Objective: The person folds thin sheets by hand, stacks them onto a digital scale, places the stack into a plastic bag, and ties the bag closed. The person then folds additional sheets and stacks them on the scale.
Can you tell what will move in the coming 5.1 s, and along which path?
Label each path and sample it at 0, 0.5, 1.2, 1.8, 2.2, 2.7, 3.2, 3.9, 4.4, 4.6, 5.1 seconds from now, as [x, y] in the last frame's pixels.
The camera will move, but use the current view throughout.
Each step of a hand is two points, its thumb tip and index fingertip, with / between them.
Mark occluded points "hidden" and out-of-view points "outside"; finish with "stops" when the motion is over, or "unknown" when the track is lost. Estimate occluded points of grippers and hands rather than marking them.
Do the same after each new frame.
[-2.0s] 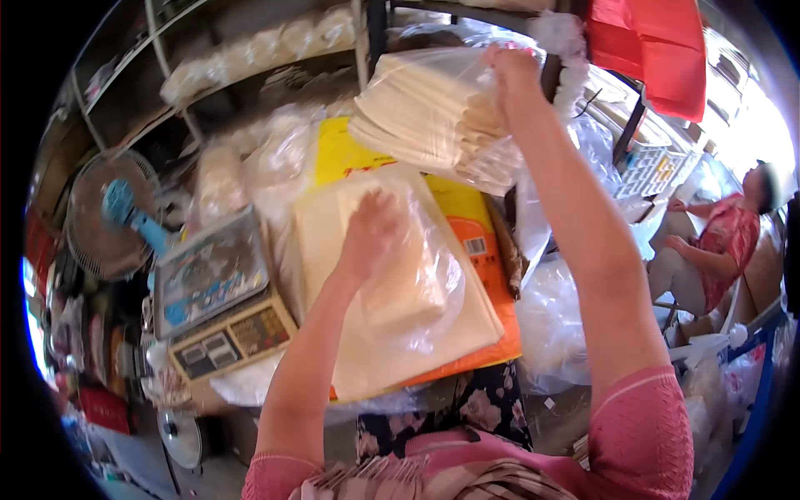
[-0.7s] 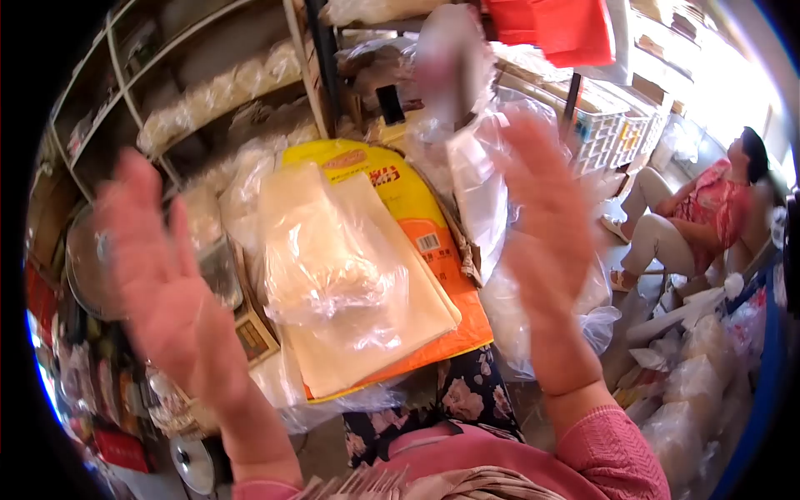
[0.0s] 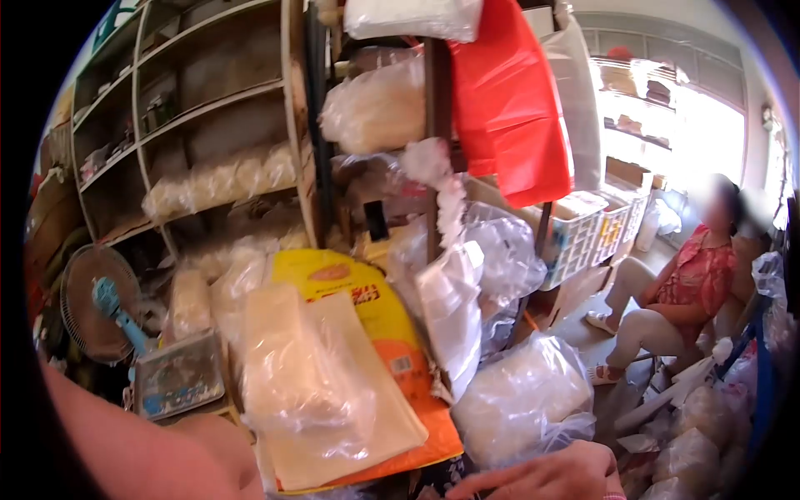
translucent plastic carrier bag: [575, 112] [575, 112] [651, 174] [535, 328] [423, 470] [385, 499] outside outside outside [364, 498] [334, 478]
left hand: outside/[74, 384] [338, 399]/[321, 366] [342, 384]/[330, 354] [438, 421]/[455, 386] [398, 473]/[411, 442] [343, 496]/[359, 466] outside/[327, 480] outside/[323, 488] outside [328, 486]/[344, 488] [228, 447]/[238, 454]
right hand: outside [558, 196]/[586, 179] [576, 190]/[588, 185] [446, 445]/[447, 434] [490, 456]/[484, 452] [444, 482]/[436, 489] [421, 494]/[412, 479] [420, 485]/[420, 484] outside [424, 480]/[429, 480] outside

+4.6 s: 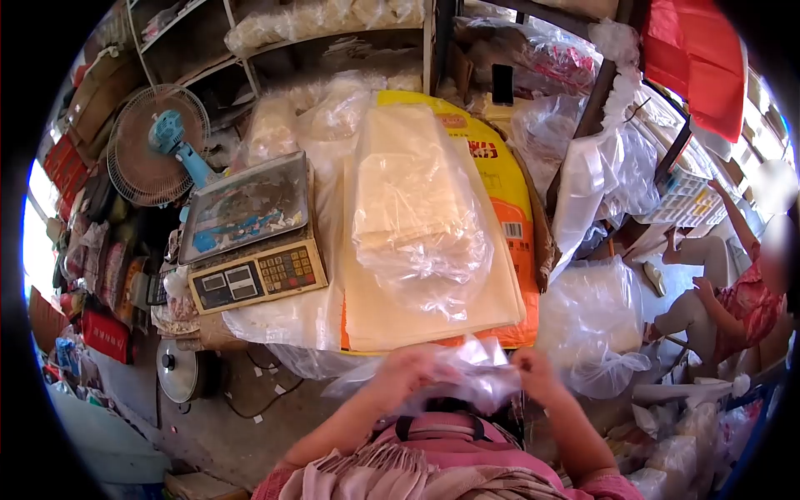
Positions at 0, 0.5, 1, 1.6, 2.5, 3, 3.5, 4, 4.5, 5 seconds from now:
clear bag of folded sheets: [412, 187] [412, 187] [412, 187] [413, 185] [426, 158] [441, 221] [431, 240] [426, 259] [395, 261] [472, 206]
translucent plastic carrier bag: [444, 375] [413, 349] [426, 360] [434, 285] [436, 142] [439, 201] [429, 234] [421, 199] [385, 233] [469, 193]
left hand: [424, 354]/[438, 360] [317, 290]/[329, 302] [254, 297]/[280, 276] [408, 263]/[408, 240] [303, 138]/[317, 134] [374, 190]/[376, 192] [380, 203]/[382, 204] [356, 142]/[368, 136] [224, 147]/[246, 74] outside
right hand: [506, 367]/[512, 368] [446, 425]/[450, 403] [586, 320]/[554, 283] [476, 265]/[470, 263] [483, 247]/[478, 224] [465, 237]/[462, 226] [489, 151]/[484, 152] [536, 115]/[525, 112] [617, 138]/[615, 110] outside

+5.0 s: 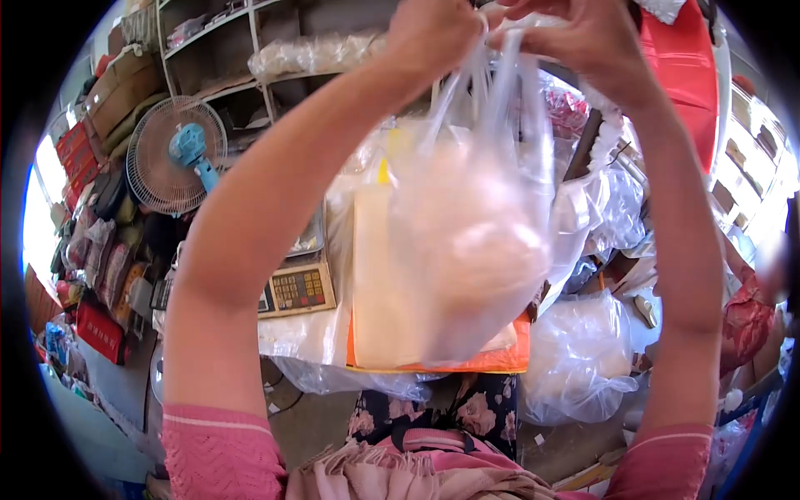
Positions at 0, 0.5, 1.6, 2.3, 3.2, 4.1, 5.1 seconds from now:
clear bag of folded sheets: [472, 237] [446, 236] [462, 265] [455, 284] stops
translucent plastic carrier bag: [472, 225] [449, 236] [461, 259] [453, 282] stops
left hand: [476, 27]/[477, 30] [446, 148]/[435, 145] [481, 170]/[492, 171] [481, 197]/[469, 125] [445, 206]/[445, 212] [456, 215]/[455, 217] [462, 201]/[457, 213]
right hand: [504, 30]/[506, 1] [478, 124]/[482, 114] [495, 135]/[497, 122] [452, 212]/[462, 211] [466, 226]/[473, 201] [473, 205]/[480, 203] [481, 217]/[486, 231]

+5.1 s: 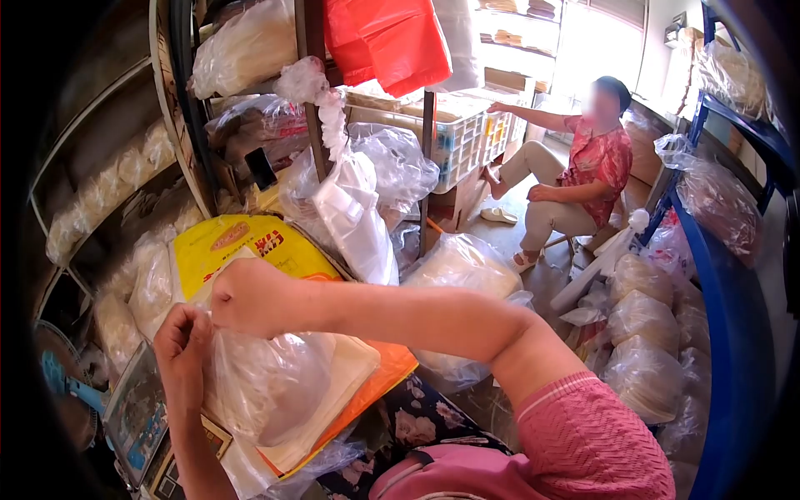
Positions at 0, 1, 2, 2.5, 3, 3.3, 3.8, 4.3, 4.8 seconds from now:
clear bag of folded sheets: [266, 377] [265, 352] [388, 370] [623, 463] [629, 467] [611, 450] [611, 450] [611, 450] hidden
translucent plastic carrier bag: [266, 375] [262, 351] [388, 370] [622, 463] [629, 467] [611, 450] [611, 450] [611, 450] hidden
left hand: [202, 314]/[207, 325] [172, 324]/[164, 301] [269, 335]/[260, 319] [262, 335]/[253, 318] [262, 338]/[252, 324] [262, 342]/[251, 327] [264, 342]/[252, 326] [274, 388]/[264, 365] outside/[124, 462]
right hand: [223, 316]/[238, 323] [669, 51]/[660, 48] [432, 359]/[460, 361] [654, 448]/[657, 452] [605, 416]/[612, 413] [638, 240]/[655, 210] unknown

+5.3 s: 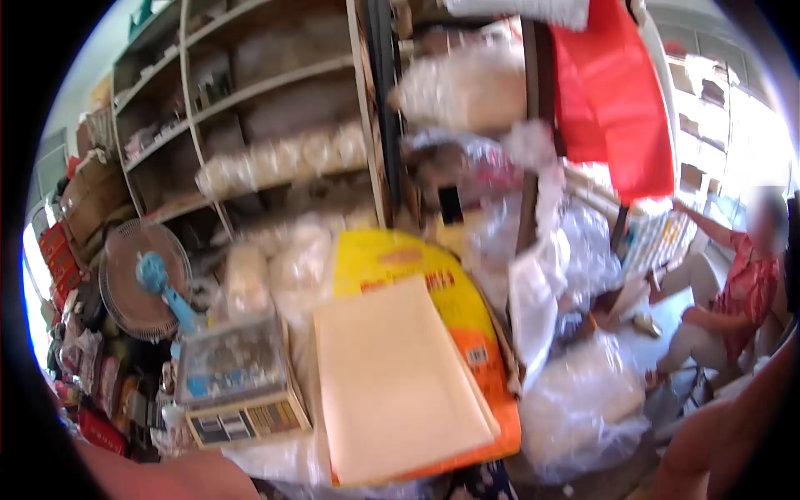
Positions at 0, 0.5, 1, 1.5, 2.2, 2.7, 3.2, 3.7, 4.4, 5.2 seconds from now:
thin cream sheet: [398, 375] [398, 375] [398, 375] [399, 381] [402, 403] [385, 347] [385, 350] [399, 321] [384, 373] [381, 351]
right hand: [506, 493]/[492, 462] [474, 469]/[469, 454] [405, 462]/[407, 456] [415, 441]/[408, 436] [479, 411]/[473, 399] [449, 356]/[462, 354] [427, 388]/[425, 374] [417, 381]/[417, 363] [432, 399]/[440, 379] [425, 361]/[435, 340]

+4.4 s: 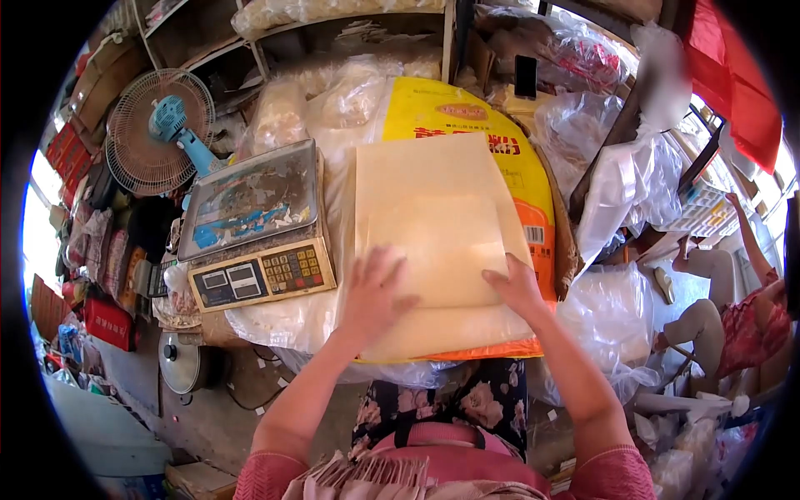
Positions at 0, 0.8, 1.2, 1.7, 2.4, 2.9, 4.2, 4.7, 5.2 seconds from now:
thin cream sheet: [431, 231] [434, 203] [432, 204] [247, 200] stops
thin cream sheet: [444, 329] [444, 329] [444, 329] [444, 329] [444, 329] [421, 241] [443, 212] [449, 214] [443, 269]
left hand: [408, 294]/[392, 250] [424, 247]/[402, 220] [408, 241]/[381, 209] [236, 218]/[231, 199] [294, 281]/[278, 248] [407, 330]/[412, 309] [394, 286]/[372, 244] [369, 300]/[367, 276] [371, 303]/[361, 274]
right hand: [485, 272]/[496, 252] [489, 225]/[502, 205] [468, 249]/[477, 225] [442, 327]/[435, 320] [393, 355]/[395, 347] [411, 346]/[406, 296] [506, 254]/[519, 241] [476, 283]/[477, 255] [487, 321]/[478, 308]

